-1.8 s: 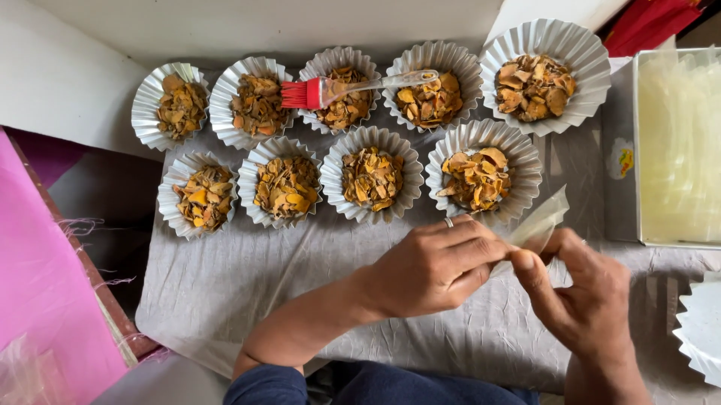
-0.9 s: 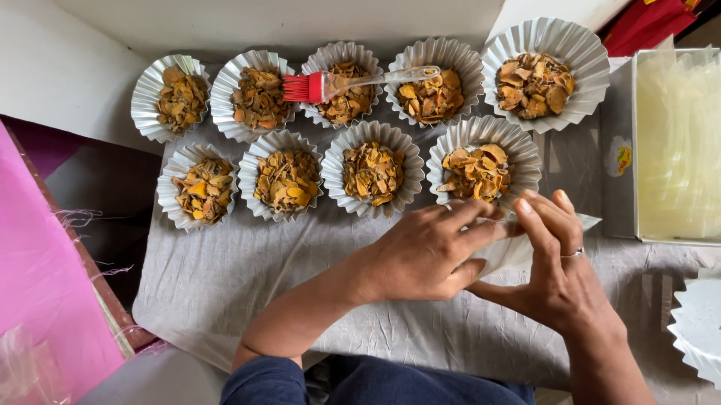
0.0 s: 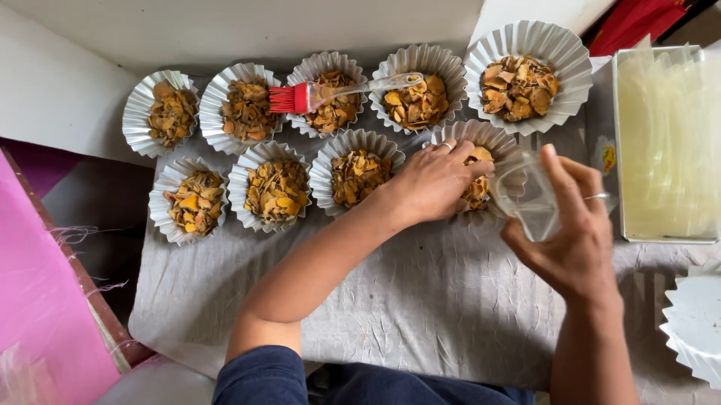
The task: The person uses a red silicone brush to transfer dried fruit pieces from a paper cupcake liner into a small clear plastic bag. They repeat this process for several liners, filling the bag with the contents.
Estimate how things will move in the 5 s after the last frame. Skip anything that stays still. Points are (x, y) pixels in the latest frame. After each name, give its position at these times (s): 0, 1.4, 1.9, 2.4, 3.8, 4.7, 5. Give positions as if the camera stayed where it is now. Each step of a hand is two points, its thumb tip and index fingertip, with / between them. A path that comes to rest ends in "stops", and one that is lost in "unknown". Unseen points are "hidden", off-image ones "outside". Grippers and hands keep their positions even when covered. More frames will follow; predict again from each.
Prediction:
small clear plastic zip bag: (527, 197) (524, 194) (572, 203) (543, 195) (518, 193) (542, 197) (529, 199)
bunch of dried orange-brown slices: (477, 180) (492, 173) (477, 180) (477, 182) (493, 180) (472, 186) (476, 188)
left hand: (448, 191)/(490, 170) (511, 193)/(521, 145) (474, 168)/(495, 135) (442, 192)/(475, 176) (503, 183)/(507, 174) (426, 189)/(467, 161) (447, 189)/(465, 164)
right hand: (514, 220)/(551, 149) (483, 211)/(549, 152) (525, 218)/(622, 172) (512, 214)/(584, 157) (479, 207)/(549, 159) (502, 218)/(586, 153) (496, 222)/(566, 154)

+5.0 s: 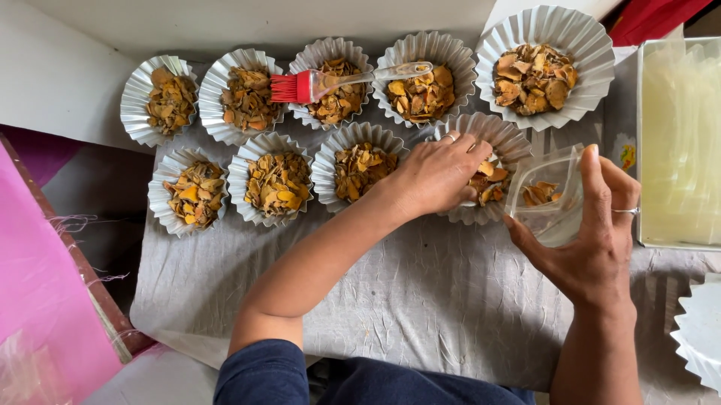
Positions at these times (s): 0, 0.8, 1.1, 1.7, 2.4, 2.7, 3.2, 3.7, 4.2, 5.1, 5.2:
small clear plastic zip bag: (546, 197) (530, 192) (528, 194) (551, 198) (545, 210) (559, 221) (540, 172) (533, 163) (530, 160) (534, 179) (527, 176)
bunch of dried orange-brown slices: (488, 182) (483, 157) (510, 174) (547, 198) (536, 210) (546, 215) (539, 183) (540, 169) (541, 167) (536, 184) (529, 182)
left hand: (458, 182)/(478, 157) (479, 171)/(486, 156) (513, 188)/(526, 166) (536, 249)/(546, 186) (534, 261)/(548, 208) (538, 245)/(550, 220) (480, 208)/(500, 190) (477, 209)/(499, 176) (480, 205)/(501, 172) (480, 226)/(499, 195) (470, 220)/(492, 191)
right hand: (510, 219)/(591, 151) (494, 210)/(573, 154) (492, 209)/(566, 159) (500, 219)/(613, 166) (498, 225)/(604, 171) (516, 249)/(641, 173) (634, 190)/(638, 168) (574, 195)/(573, 175) (563, 196)/(568, 175) (572, 198)/(569, 198) (565, 203)/(561, 201)

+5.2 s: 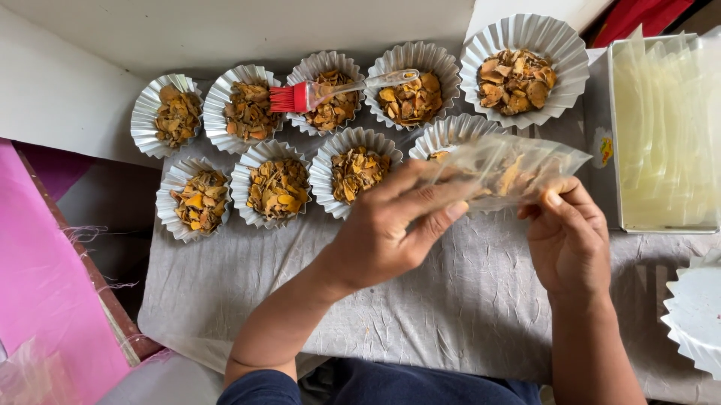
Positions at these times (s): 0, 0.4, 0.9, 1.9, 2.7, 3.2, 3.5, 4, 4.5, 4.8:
small clear plastic zip bag: (510, 172) (501, 175) (517, 188) (532, 199) (525, 193) (539, 201) (539, 198) (559, 187) stops
bunch of dried orange-brown slices: (513, 178) (510, 186) (528, 192) (536, 203) (538, 197) (525, 188) (530, 194) (555, 192) stops
left hand: (457, 212)/(474, 184) (449, 215)/(461, 184) (469, 232)/(502, 207) (431, 182)/(457, 173) (458, 177)/(473, 164) (511, 197)/(552, 159) (509, 190)/(564, 157) (432, 188)/(462, 176) (460, 183)/(485, 187) (441, 190)/(489, 186)
right hand: (550, 198)/(546, 196) (548, 208)/(540, 206) (489, 239)/(609, 167) (510, 216)/(571, 159) (500, 220)/(560, 157) (492, 210)/(563, 161) (491, 209)/(576, 161) (516, 211)/(616, 161) (519, 212)/(622, 160) (519, 212)/(623, 160)

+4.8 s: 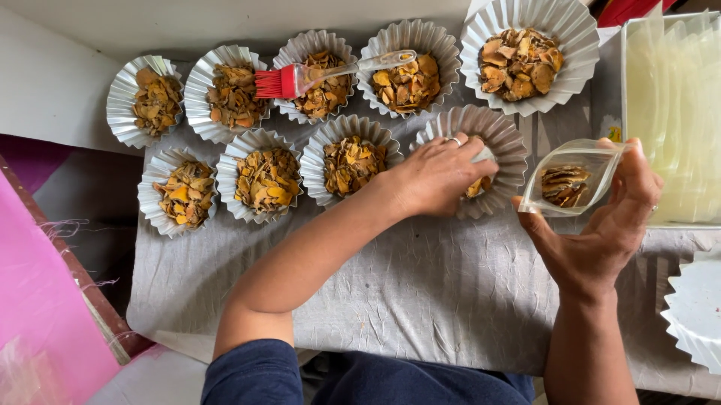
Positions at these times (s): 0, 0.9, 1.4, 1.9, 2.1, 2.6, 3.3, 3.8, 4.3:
small clear plastic zip bag: (569, 179) (544, 182) (567, 174) (560, 172) (556, 173) (547, 176) (545, 176) (549, 194) (541, 179)
bunch of dried orange-brown slices: (564, 185) (534, 185) (558, 183) (552, 182) (549, 182) (542, 185) (538, 185) (542, 194) (537, 187)
left hand: (438, 177)/(487, 173) (501, 182)/(495, 179) (451, 157)/(467, 160) (434, 166)/(459, 164) (428, 186)/(460, 160) (423, 167)/(455, 160) (443, 158)/(452, 162) (529, 178)/(547, 173) (425, 183)/(453, 164)
right hand: (520, 204)/(636, 150) (502, 196)/(590, 152) (523, 198)/(628, 151) (516, 195)/(616, 146) (512, 196)/(612, 144) (507, 198)/(606, 146) (505, 195)/(600, 144) (489, 195)/(582, 153) (501, 197)/(603, 148)

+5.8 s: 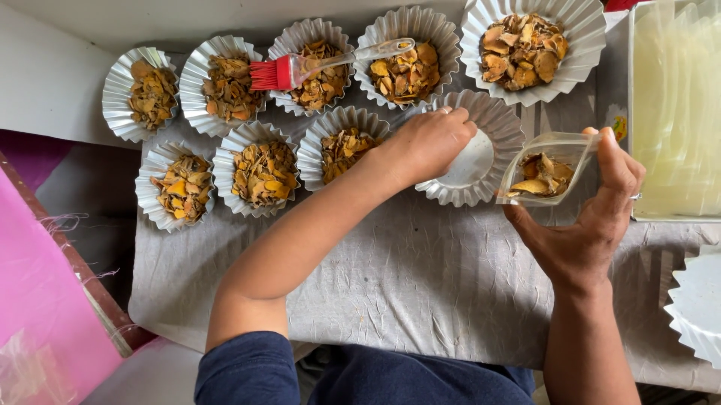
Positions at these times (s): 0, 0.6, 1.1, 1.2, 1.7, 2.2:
small clear plastic zip bag: (548, 170) (538, 179) (559, 169) (562, 169) (574, 167) (571, 167)
bunch of dried orange-brown slices: (542, 177) (533, 182) (551, 177) (555, 176) (565, 173) (562, 174)
left hand: (431, 143)/(457, 146) (541, 163)/(570, 145) (447, 148)/(464, 133) (456, 142)/(468, 139) (466, 147)/(486, 167) (470, 143)/(486, 162)
right hand: (508, 185)/(607, 138) (503, 187)/(587, 140) (512, 195)/(624, 138) (514, 194)/(628, 138) (523, 192)/(646, 137) (520, 187)/(643, 137)

